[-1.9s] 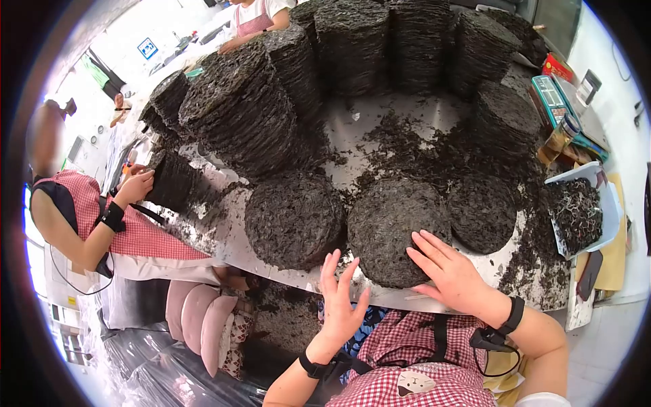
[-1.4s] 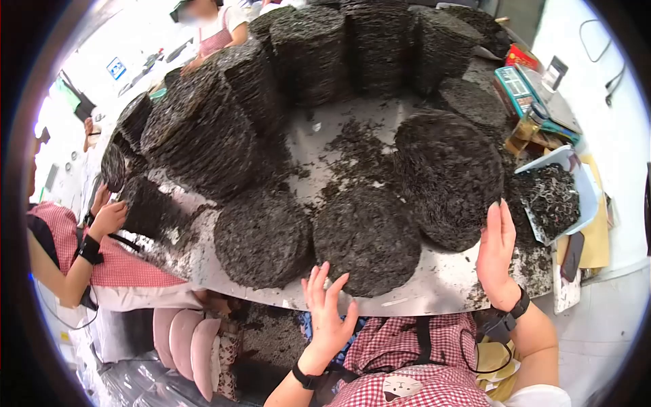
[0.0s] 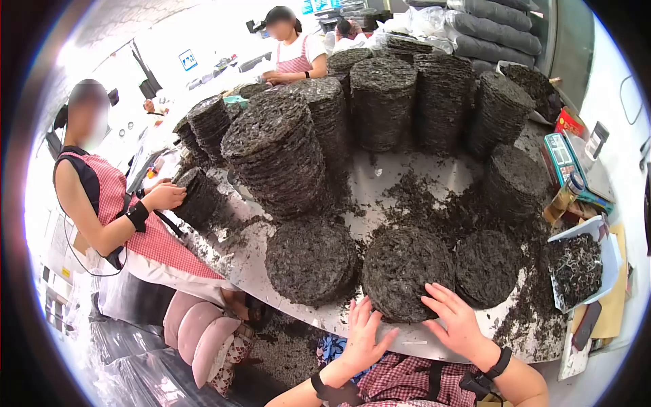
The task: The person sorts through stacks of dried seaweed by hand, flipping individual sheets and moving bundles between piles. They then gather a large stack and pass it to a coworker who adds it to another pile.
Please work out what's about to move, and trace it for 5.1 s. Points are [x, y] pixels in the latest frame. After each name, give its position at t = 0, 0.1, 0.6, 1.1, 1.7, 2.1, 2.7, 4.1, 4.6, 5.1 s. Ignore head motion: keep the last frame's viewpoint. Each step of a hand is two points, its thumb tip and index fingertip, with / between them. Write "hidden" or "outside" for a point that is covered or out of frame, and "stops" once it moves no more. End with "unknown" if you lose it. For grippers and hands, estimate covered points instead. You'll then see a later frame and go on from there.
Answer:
round dried seaweed sheet: [408, 273] [408, 273] [408, 273] [406, 276] [405, 273] [421, 274] [450, 251] [493, 267] stops
left hand: [397, 332]/[382, 309] [400, 332]/[386, 310] [402, 339]/[388, 317] [402, 333]/[396, 318] [408, 324]/[401, 317] [424, 326]/[398, 283] [383, 317]/[381, 296] [398, 320]/[387, 289] [402, 314]/[386, 288] [400, 313]/[384, 292]
right hand: [428, 323]/[426, 298] [426, 324]/[425, 300] [415, 333]/[421, 306] [419, 330]/[427, 303] [419, 333]/[429, 305] [423, 335]/[440, 301] [478, 305]/[479, 275] [414, 321]/[413, 295] [420, 317]/[409, 294] [394, 341]/[382, 305]

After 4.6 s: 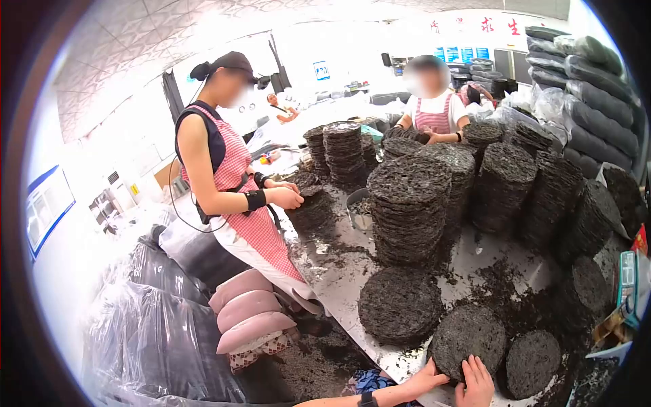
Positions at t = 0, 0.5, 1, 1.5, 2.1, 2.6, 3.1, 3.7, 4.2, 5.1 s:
short stack of round seaweed sheets: [468, 343] [468, 343] [468, 343] [467, 336] [477, 341] [484, 353] [470, 346] stops
round dried seaweed sheet: [468, 342] [468, 342] [471, 340] [539, 307] [507, 340] [488, 349] [535, 359] [535, 359] hidden hidden
round dried seaweed sheet: hidden hidden hidden hidden hidden hidden [469, 346] [469, 346] [538, 344] [534, 359]
left hand: [448, 377]/[445, 351] [449, 374]/[444, 354] [457, 366]/[453, 338] [447, 358]/[446, 336] [444, 362]/[447, 332] [453, 375]/[451, 335] [448, 385]/[466, 360] [428, 373]/[428, 356] [437, 358]/[440, 349] [449, 382]/[454, 356]
right hand: [465, 382]/[467, 361] [440, 392]/[448, 360] [450, 377]/[480, 337] [549, 337]/[550, 327] [536, 354]/[530, 349] [523, 367]/[516, 359] [554, 376]/[571, 367] [466, 382]/[472, 367] [551, 373]/[554, 363] [460, 387]/[472, 364]

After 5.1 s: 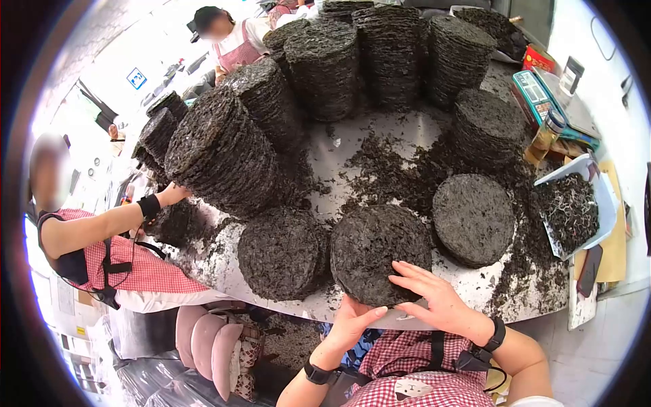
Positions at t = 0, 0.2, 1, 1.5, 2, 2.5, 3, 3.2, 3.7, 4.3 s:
short stack of round seaweed sheets: [380, 256] [377, 261] [409, 239] [409, 239] [409, 239] [382, 248] [382, 246] [384, 247] [369, 244] [418, 248]
round dried seaweed sheet: [380, 254] [379, 248] [389, 262] [492, 210] [492, 210] [492, 210] [492, 210] [492, 210] hidden hidden
round dried seaweed sheet: hidden hidden hidden [409, 239] [409, 239] [384, 246] [384, 244] [384, 246] [479, 194] [507, 208]
round dried seaweed sheet: hidden hidden hidden hidden hidden hidden hidden hidden [357, 245] [392, 249]
left hand: [384, 308]/[371, 273] [378, 303]/[365, 275] [372, 316]/[358, 278] [358, 295]/[334, 278] [360, 275]/[363, 266] [386, 302]/[379, 277] [398, 304]/[389, 281] [399, 303]/[391, 279] [382, 303]/[371, 281] [415, 312]/[401, 282]
right hand: [401, 307]/[395, 275] [411, 292]/[407, 266] [430, 291]/[420, 262] [492, 262]/[499, 240] [401, 298]/[407, 258] [401, 305]/[406, 264] [398, 307]/[402, 256] [399, 303]/[403, 256] [506, 232]/[515, 200] [419, 320]/[431, 256]

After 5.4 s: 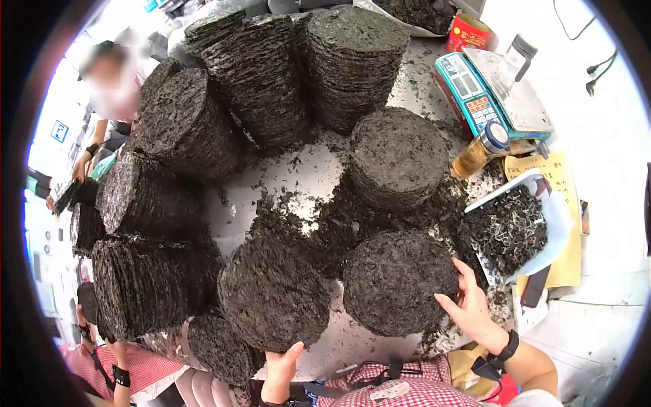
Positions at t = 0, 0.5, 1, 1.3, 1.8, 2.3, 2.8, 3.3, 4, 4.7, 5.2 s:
short stack of round seaweed sheets: [274, 293] [276, 378] outside [287, 404] [290, 406] outside [289, 385] [322, 401] [310, 387] [328, 405] [304, 385]
round dried seaweed sheet: [274, 293] [278, 347] [288, 374] [285, 371] [289, 375] [284, 393] [287, 350] [319, 360] [392, 330] [407, 333] hidden
left hand: [300, 344]/[275, 317] [320, 382]/[306, 363] [331, 401]/[310, 381] [330, 399]/[306, 379] [327, 400]/[313, 383] outside/[295, 402] [308, 394]/[293, 365] [359, 393]/[344, 372] [336, 396]/[328, 381] [355, 396]/[344, 375] [337, 394]/[324, 377]
right hand: [438, 300]/[454, 264] [469, 332]/[469, 317] [435, 332]/[434, 325] [433, 331]/[432, 323] [435, 346]/[431, 339] [432, 352]/[432, 345] [442, 387]/[440, 375] outside/[349, 372] [439, 340]/[437, 313] [361, 406]/[349, 387] [441, 336]/[453, 312]

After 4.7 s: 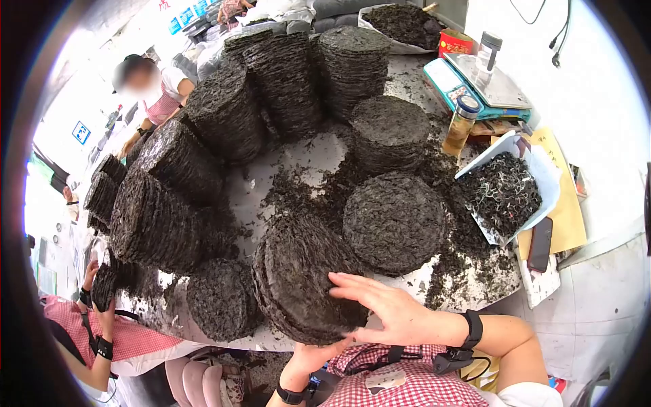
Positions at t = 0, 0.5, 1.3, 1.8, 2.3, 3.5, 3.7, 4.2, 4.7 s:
short stack of round seaweed sheets: [309, 279] [291, 278] [281, 286] [298, 287] [291, 288] hidden hidden hidden hidden
thick stack of round seaweed sheets: [394, 223] [394, 223] [394, 223] [394, 223] [394, 223] [396, 223] [389, 217] [401, 224] [255, 248]
left hand: [349, 339]/[338, 311] [329, 336]/[317, 315] [323, 345]/[306, 320] [342, 350]/[325, 315] [330, 345]/[316, 322] [366, 231]/[332, 206] [369, 226]/[333, 205] [355, 239]/[353, 234] [174, 360]/[145, 346]
right hand: [352, 329]/[339, 293] [434, 245]/[440, 215] [443, 245]/[458, 208] [348, 345]/[326, 311] [444, 244]/[461, 214] [455, 222]/[462, 204] [450, 210]/[445, 198] [445, 227]/[430, 227] [305, 245]/[288, 245]

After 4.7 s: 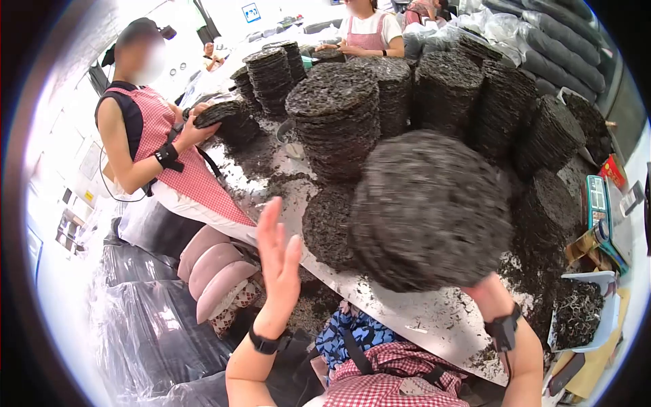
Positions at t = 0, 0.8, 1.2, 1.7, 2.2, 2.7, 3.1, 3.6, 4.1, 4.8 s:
thick stack of round seaweed sheets: [430, 211] [305, 223] [277, 193] [272, 180] stops
tall stack of round seaweed sheets: [546, 209] [546, 209] [546, 209] [546, 209] [545, 214] [521, 204] [412, 245] [410, 226] [413, 208] [409, 231]
round dried seaweed sheet: hidden hidden hidden hidden hidden hidden hidden hidden [423, 207] [504, 251]
left hand: [296, 239]/[270, 203] [291, 281]/[291, 248] [282, 234]/[270, 201] [331, 241]/[321, 208] [509, 194]/[498, 198] [483, 182]/[484, 198] [369, 256]/[386, 260] [390, 250]/[361, 227] [423, 264]/[396, 224] [386, 279]/[382, 246]
right hand: [476, 239]/[459, 229] [368, 209]/[363, 214] [327, 196]/[329, 197] [521, 222]/[537, 200] [531, 253]/[555, 232] [514, 252]/[542, 224] [421, 294]/[435, 258] [414, 282]/[438, 225] [431, 259]/[442, 224] [531, 280]/[527, 274]

